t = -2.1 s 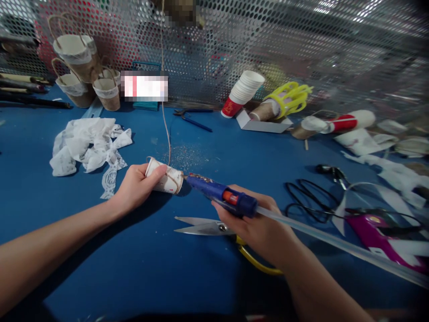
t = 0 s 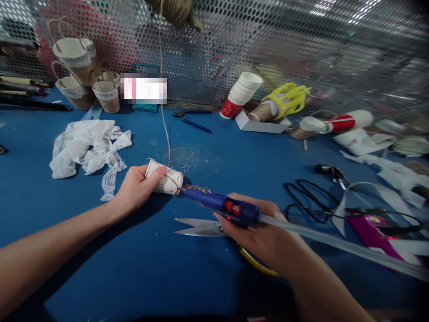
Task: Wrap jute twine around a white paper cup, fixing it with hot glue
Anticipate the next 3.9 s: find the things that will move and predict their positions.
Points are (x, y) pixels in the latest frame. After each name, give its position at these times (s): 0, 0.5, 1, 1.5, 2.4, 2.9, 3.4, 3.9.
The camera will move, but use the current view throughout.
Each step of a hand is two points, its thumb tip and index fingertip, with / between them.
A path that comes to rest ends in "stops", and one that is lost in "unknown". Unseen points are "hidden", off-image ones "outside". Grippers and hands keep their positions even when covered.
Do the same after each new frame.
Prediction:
white paper cup: (165, 179) (163, 178) (165, 178) (170, 186) (173, 193) stops
blue hot glue gun: (226, 206) (234, 184) (219, 154) (222, 161) stops
jute twine strand: (168, 140) (168, 140) (168, 140) (167, 137) (170, 151) stops
left hand: (168, 168)/(167, 181) (167, 167)/(166, 181) (167, 170)/(167, 182) (174, 181)/(169, 198) (178, 184)/(179, 190) (178, 188)/(177, 193) (180, 187)/(179, 193) (177, 183)/(176, 190)
right hand: (217, 213)/(225, 216) (225, 195)/(229, 194) (216, 157)/(226, 167) (173, 195)/(180, 186) (192, 181)/(202, 183) (191, 182)/(199, 184) (193, 181)/(202, 185) (193, 174)/(200, 182)

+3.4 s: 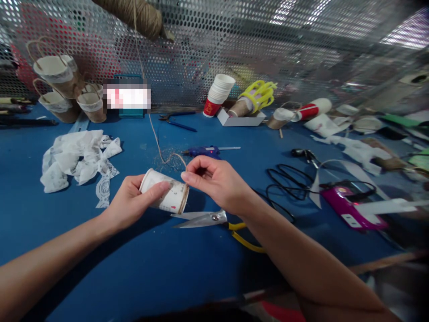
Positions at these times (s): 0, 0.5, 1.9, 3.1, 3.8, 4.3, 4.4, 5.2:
white paper cup: (165, 192) (163, 191) (159, 181) stops
left hand: (170, 183)/(170, 190) (167, 180)/(167, 188) (164, 176)/(166, 180) (162, 172)/(163, 179) (163, 174)/(164, 179) (162, 172)/(163, 181) (162, 171)/(162, 181) (162, 177)/(165, 183)
right hand: (181, 176)/(190, 179) (181, 170)/(188, 177) (179, 189)/(182, 192) (177, 187)/(179, 189) (176, 188)/(179, 190) (177, 187)/(179, 190) (177, 185)/(179, 189) (177, 183)/(180, 188)

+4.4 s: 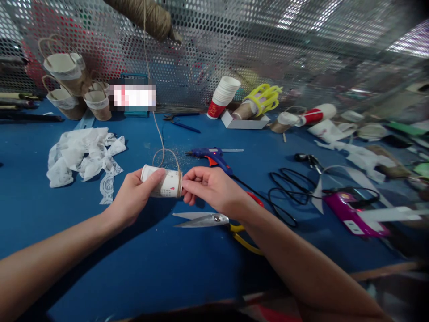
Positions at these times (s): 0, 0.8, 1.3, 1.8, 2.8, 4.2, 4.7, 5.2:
white paper cup: (162, 182) (164, 181) (165, 182) (163, 181) (165, 182) (171, 181) (164, 188) (162, 187)
left hand: (167, 170)/(167, 180) (168, 176)/(170, 182) (168, 176)/(169, 183) (167, 171)/(169, 178) (170, 173)/(172, 179) (175, 185)/(178, 183) (174, 177)/(176, 183) (174, 177)/(173, 184)
right hand: (182, 185)/(183, 189) (181, 183)/(185, 188) (182, 183)/(185, 189) (180, 188)/(185, 190) (180, 183)/(188, 186) (188, 177)/(185, 165) (180, 204)/(172, 178) (176, 196)/(171, 178)

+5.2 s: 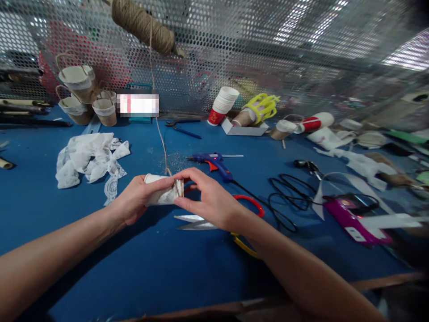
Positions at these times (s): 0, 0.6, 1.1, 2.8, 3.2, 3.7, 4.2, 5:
blue hot glue gun: (210, 162) (212, 160) (216, 152) hidden (215, 201) stops
right hand: (177, 199)/(172, 182) (224, 155)/(227, 166) (222, 168)/(221, 159) unknown

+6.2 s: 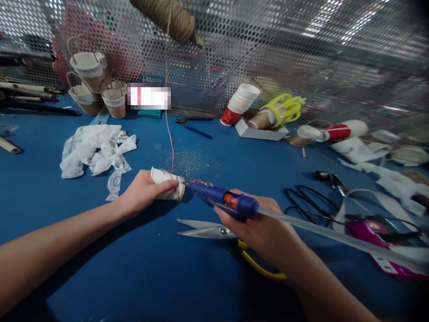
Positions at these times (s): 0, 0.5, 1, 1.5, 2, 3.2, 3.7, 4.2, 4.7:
blue hot glue gun: (225, 199) (221, 195) (223, 199) (224, 203) (225, 208) (224, 201) (220, 194) (223, 199) (222, 204)
right hand: (218, 207)/(225, 214) (215, 204)/(223, 210) (217, 207)/(225, 214) (221, 212)/(225, 217) (221, 217)/(233, 225) (220, 210)/(226, 217) (221, 202)/(217, 208) (220, 204)/(222, 211) (220, 210)/(225, 218)

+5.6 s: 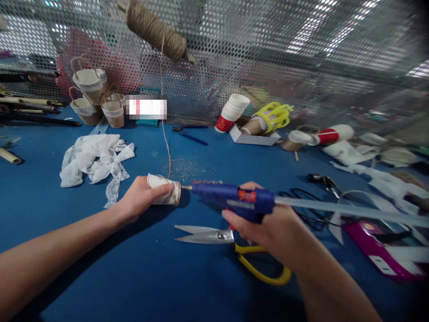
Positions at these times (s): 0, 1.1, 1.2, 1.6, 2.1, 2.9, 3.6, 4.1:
white paper cup: (164, 191) (176, 211) (176, 210) (171, 212) (172, 214) (173, 209) (170, 209) (169, 210)
blue hot glue gun: (233, 199) (215, 169) stops
jute twine strand: (168, 150) (166, 155) (168, 155) (198, 146) (190, 149) (182, 154) (177, 155) (170, 155)
left hand: (174, 186)/(171, 192) (184, 228)/(176, 236) (184, 227)/(175, 236) (187, 202)/(182, 212) (187, 208)/(184, 215) (184, 213)/(187, 213) (183, 202)/(181, 207) (182, 193)/(182, 202)
right hand: (224, 209)/(232, 208) (178, 181)/(160, 197) (178, 189)/(166, 190) (205, 173)/(200, 174) (198, 174)/(195, 178) (192, 180)/(190, 187) (186, 185)/(186, 192) (186, 185)/(189, 187)

